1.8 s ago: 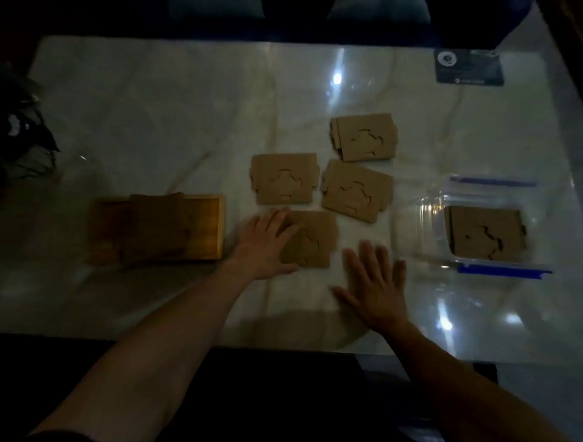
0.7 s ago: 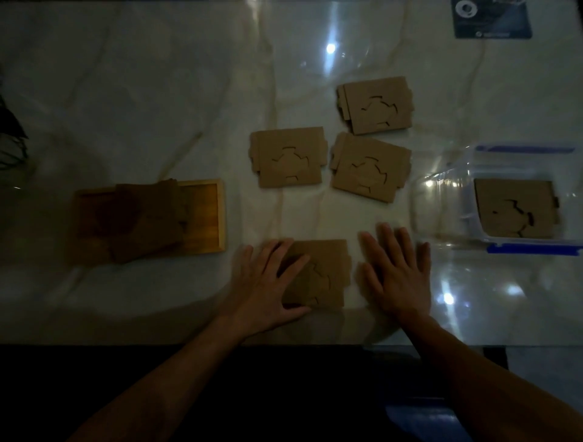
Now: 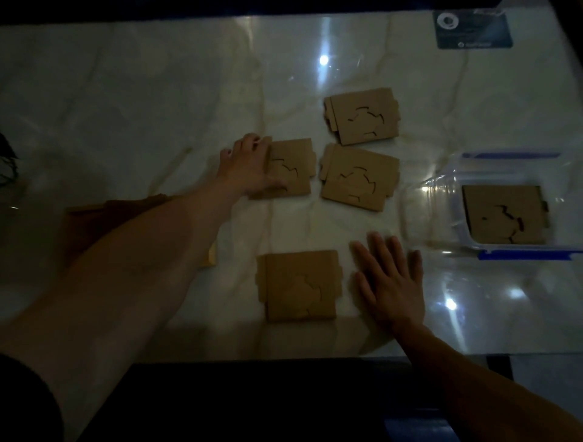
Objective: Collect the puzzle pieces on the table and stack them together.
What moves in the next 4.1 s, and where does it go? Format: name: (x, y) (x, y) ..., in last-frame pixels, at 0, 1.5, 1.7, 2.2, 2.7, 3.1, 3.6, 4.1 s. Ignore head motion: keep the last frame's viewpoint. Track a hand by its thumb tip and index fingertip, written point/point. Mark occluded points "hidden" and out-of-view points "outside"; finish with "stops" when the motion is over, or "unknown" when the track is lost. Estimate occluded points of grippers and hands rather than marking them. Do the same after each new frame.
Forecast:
brown cardboard puzzle piece: (279, 169) (302, 281) stops
brown cardboard puzzle piece: (359, 178) (359, 178) (359, 178) (359, 178) (359, 178) (361, 178) (358, 182) (344, 185)
left hand: (288, 180)/(268, 137) (304, 274)/(298, 248) (306, 277)/(300, 250) (304, 276)/(295, 251) (317, 242)/(312, 218) (351, 188)/(341, 149) (353, 190)/(342, 138) (342, 191)/(325, 157)

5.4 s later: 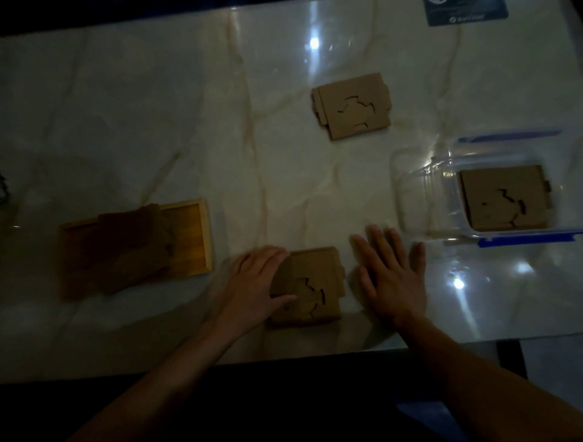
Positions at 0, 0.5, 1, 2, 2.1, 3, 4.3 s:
brown cardboard puzzle piece: (352, 106) (352, 106) (352, 106) (355, 105) (355, 105) (350, 111) (302, 255)
left hand: (297, 296)/(287, 250) (297, 297)/(286, 251) (295, 255)/(286, 231) (350, 130)/(330, 89) (353, 128)/(330, 88) (344, 130)/(323, 91) (263, 238)/(269, 226)

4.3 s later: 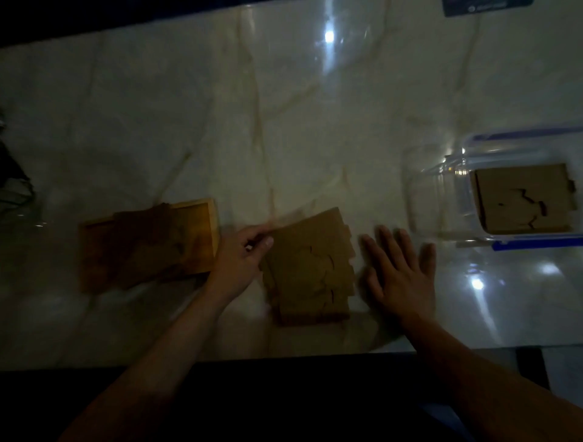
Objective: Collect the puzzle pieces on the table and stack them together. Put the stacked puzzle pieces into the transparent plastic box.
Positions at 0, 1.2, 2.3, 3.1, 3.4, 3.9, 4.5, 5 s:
brown cardboard puzzle piece: (308, 255) (311, 288) (306, 292) (302, 295) (303, 282) (303, 283) (304, 283) (307, 286)
left hand: (269, 238)/(276, 226) (279, 269)/(279, 257) (283, 286)/(260, 259) (290, 291)/(269, 262) (281, 284)/(269, 267) (284, 282)/(273, 268) (322, 321)/(321, 269) (311, 309)/(293, 256)
right hand: (369, 270)/(370, 236) (371, 269)/(370, 236) (321, 283)/(353, 253) (316, 292)/(336, 271) (322, 290)/(333, 274) (319, 288)/(324, 276) stops

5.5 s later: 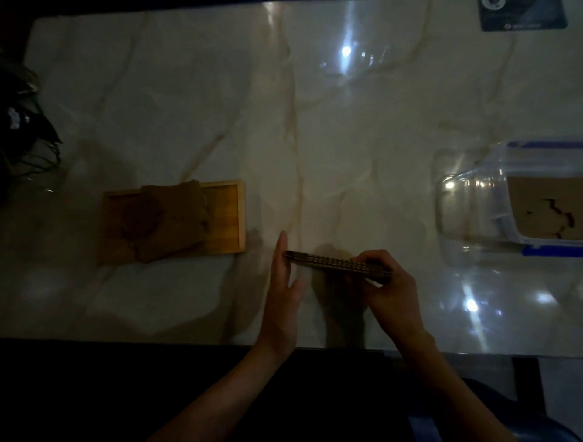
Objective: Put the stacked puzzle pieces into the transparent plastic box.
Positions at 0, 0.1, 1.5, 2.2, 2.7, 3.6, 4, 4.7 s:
brown cardboard puzzle piece: (338, 266) (338, 267) (374, 256) (533, 233) (582, 210) (531, 214) (528, 218) (524, 220)
left hand: (301, 267)/(283, 234) (292, 267)/(279, 231) (337, 253)/(334, 233) (516, 227)/(507, 203) (569, 195)/(554, 180) (521, 196)/(504, 184) (515, 202)/(502, 193) (515, 204)/(502, 193)
right hand: (348, 278)/(355, 264) (349, 279)/(356, 265) (396, 267)/(418, 235) outside outside outside outside outside/(582, 206)

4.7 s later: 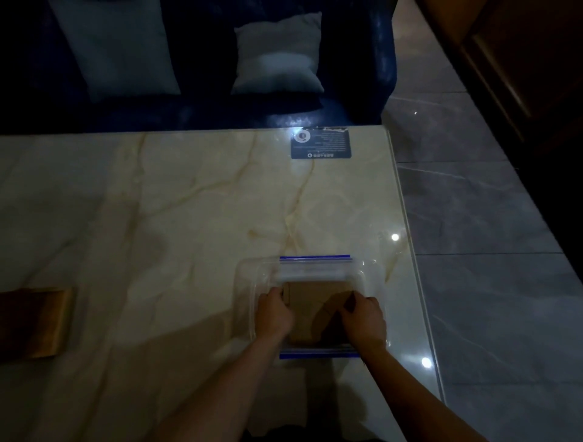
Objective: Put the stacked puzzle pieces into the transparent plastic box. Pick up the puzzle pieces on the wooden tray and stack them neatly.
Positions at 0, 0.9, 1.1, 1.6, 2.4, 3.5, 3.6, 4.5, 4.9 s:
stack of brown cardboard puzzle pieces: (13, 324) (13, 324) (13, 324) (13, 324) (13, 324) (18, 323) (20, 323) (33, 337) (133, 346)
left hand: (289, 305)/(287, 294) (285, 328)/(286, 317) (259, 380)/(265, 370) outside/(122, 420) outside outside outside outside (98, 361)/(80, 351)
right hand: (343, 304)/(343, 305) (325, 346)/(321, 330) (308, 386)/(305, 369) (183, 430)/(191, 400) (27, 368)/(57, 348) outside/(9, 316) (2, 323)/(13, 316) (15, 342)/(13, 326) (133, 358)/(115, 351)

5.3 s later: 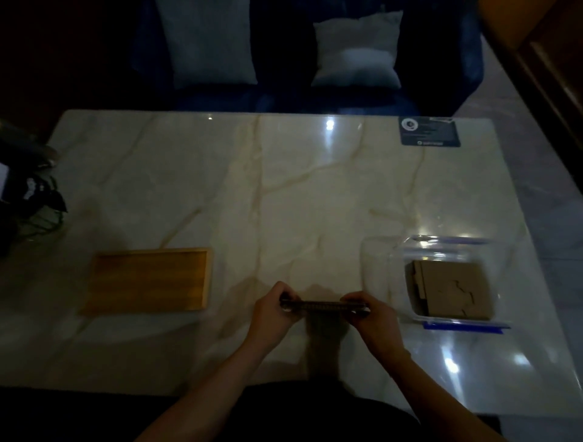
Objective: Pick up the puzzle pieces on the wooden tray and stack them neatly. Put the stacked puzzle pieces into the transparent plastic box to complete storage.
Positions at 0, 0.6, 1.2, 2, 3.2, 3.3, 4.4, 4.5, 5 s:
stack of brown cardboard puzzle pieces: (325, 307) (327, 306) (326, 308) (328, 314) (331, 312) (329, 310) (326, 345) (328, 349) (377, 338)
left hand: (304, 314)/(295, 301) (306, 325)/(302, 299) (314, 319)/(304, 302) (318, 334)/(309, 285) (297, 335)/(282, 286) (291, 326)/(266, 282) (300, 329)/(298, 315) (301, 331)/(298, 315) (343, 323)/(343, 307)
right hand: (345, 315)/(341, 303) (339, 317)/(342, 292) (339, 318)/(344, 308) (339, 324)/(339, 311) (345, 321)/(342, 313) (345, 320)/(341, 312) (337, 349)/(347, 327) (345, 352)/(352, 325) (405, 343)/(414, 315)

